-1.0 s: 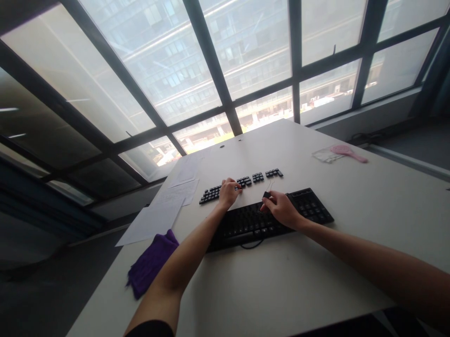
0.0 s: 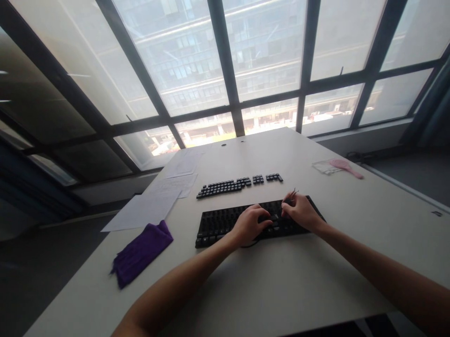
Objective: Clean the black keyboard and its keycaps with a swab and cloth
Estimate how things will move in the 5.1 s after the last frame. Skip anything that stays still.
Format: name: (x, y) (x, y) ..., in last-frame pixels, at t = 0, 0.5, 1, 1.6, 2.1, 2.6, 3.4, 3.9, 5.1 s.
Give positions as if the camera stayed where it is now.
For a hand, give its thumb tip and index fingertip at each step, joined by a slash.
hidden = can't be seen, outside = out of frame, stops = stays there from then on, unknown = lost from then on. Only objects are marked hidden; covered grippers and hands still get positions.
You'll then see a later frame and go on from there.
black wire keycap puller: (289, 199) (289, 202) (285, 205) (267, 207) (282, 206) (283, 206) (285, 203) (284, 202) (291, 193)
wide black keycap: hidden hidden hidden hidden hidden (271, 217) (248, 196) (248, 189) (248, 186)
left hand: (273, 223)/(271, 218) (273, 223)/(271, 218) (272, 223)/(271, 217) (271, 224)/(268, 223) (273, 223)/(272, 217) (270, 219)/(270, 214) (246, 196)/(247, 195) (249, 191)/(249, 188) (253, 188)/(254, 188)
right hand: (284, 206)/(284, 206) (282, 211)/(283, 208) (277, 212)/(278, 209) (267, 212)/(267, 212) (278, 209)/(277, 210) (276, 208)/(275, 211) (277, 203)/(276, 206) (277, 203)/(277, 206) (280, 195)/(279, 196)

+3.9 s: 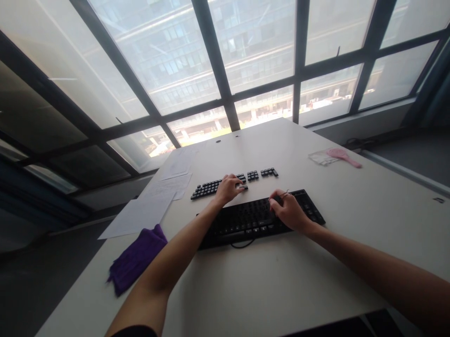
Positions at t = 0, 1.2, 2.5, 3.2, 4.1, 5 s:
black wire keycap puller: (278, 198) (284, 189) (298, 198) (305, 189) (310, 183) (303, 189)
small black keycap: hidden hidden hidden (296, 200) (264, 179) hidden
left hand: (244, 188)/(244, 185) (248, 186)/(248, 185) (299, 215)/(295, 212) (297, 207)/(297, 198) (265, 181)/(267, 181) (290, 196)/(295, 197)
right hand: (271, 200)/(271, 203) (273, 192)/(272, 192) (295, 205)/(294, 207) (298, 193)/(301, 196) (302, 185)/(304, 191) (300, 196)/(302, 199)

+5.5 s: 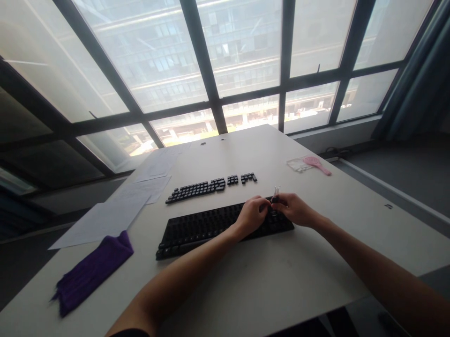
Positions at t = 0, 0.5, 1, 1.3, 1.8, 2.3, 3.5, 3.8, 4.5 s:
black wire keycap puller: (275, 199) (275, 201) (279, 194) (279, 193) (281, 190) (282, 190) (278, 199) (278, 200) (282, 195)
small black keycap: hidden hidden (271, 204) (272, 204) (253, 186) (249, 181) hidden hidden hidden
left hand: (267, 207)/(272, 207) (272, 215)/(274, 214) (274, 212)/(274, 204) (272, 210)/(275, 206) (255, 191)/(256, 188) (250, 183)/(250, 183) (272, 207)/(275, 209) (282, 217)/(278, 213) (282, 215)/(281, 210)
right hand: (272, 206)/(273, 209) (274, 206)/(275, 211) (273, 199)/(276, 204) (273, 198)/(277, 202) (274, 194)/(276, 199) (275, 193)/(277, 199) (277, 205)/(279, 210) stops

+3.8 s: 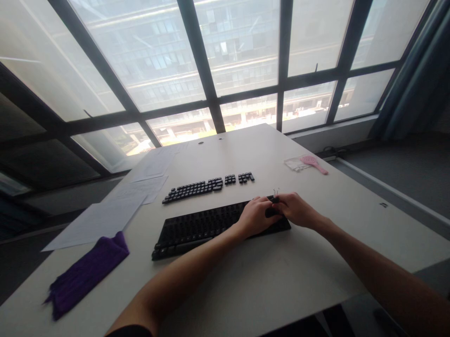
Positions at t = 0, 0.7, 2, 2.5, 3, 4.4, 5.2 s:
black wire keycap puller: (275, 199) (279, 195) (277, 198) (278, 199) (281, 190) (282, 189) (284, 187)
small black keycap: hidden hidden hidden hidden (275, 200) (277, 203) (251, 184)
left hand: (279, 217)/(275, 213) (279, 215)/(278, 209) (279, 215)/(276, 209) (278, 211)/(277, 208) (275, 208)/(274, 199) (277, 210)/(283, 211) (251, 185)/(252, 185)
right hand: (276, 205)/(277, 210) (276, 202)/(278, 207) (276, 204)/(277, 210) (277, 203)/(276, 207) (274, 195)/(276, 199) (275, 193)/(277, 199) (277, 190)/(278, 197)

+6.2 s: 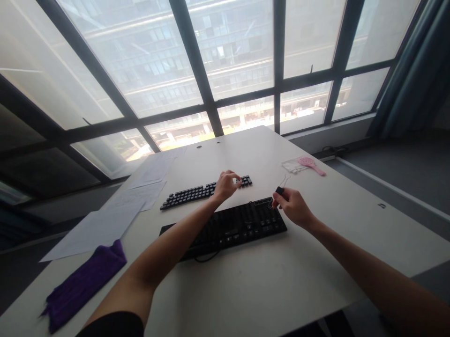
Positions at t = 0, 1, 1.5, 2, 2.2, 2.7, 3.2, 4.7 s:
black wire keycap puller: (280, 191) (182, 230) (175, 228) (176, 227) stops
small black keycap: hidden hidden hidden hidden hidden (159, 265) (159, 262) (162, 215)
left hand: (241, 182)/(240, 181) (161, 267)/(168, 258) (165, 263)/(171, 259) (164, 261)/(170, 258) (164, 262)/(170, 258) (165, 264)/(169, 258) (168, 264)/(172, 258) (165, 216)/(167, 214)
right hand: (273, 193)/(275, 202) (172, 241)/(181, 244) (167, 234)/(174, 240) stops

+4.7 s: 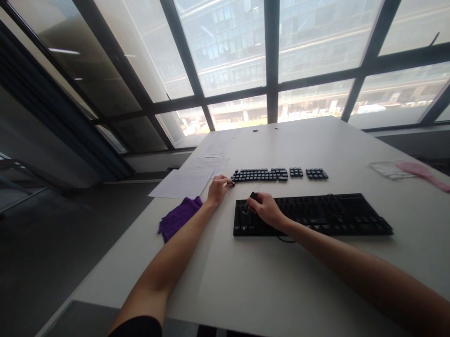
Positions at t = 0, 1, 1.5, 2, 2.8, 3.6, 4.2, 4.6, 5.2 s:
black wire keycap puller: (254, 196) (255, 193) (250, 204) (247, 215) (253, 204) (257, 196) stops
small black keycap: hidden hidden hidden hidden (247, 214) (229, 200) (238, 186) stops
left hand: (231, 185)/(233, 183) (231, 182)/(231, 180) (243, 208)/(247, 209) (244, 222)/(250, 222) (252, 220)/(248, 211) (232, 201)/(231, 198) (239, 187)/(240, 186) (239, 185)/(239, 182) (239, 184)/(239, 182)
right hand: (248, 199)/(250, 206) (249, 197)/(250, 202) (247, 209)/(251, 215) (247, 222)/(247, 226) (250, 209)/(250, 213) (252, 200)/(254, 208) stops

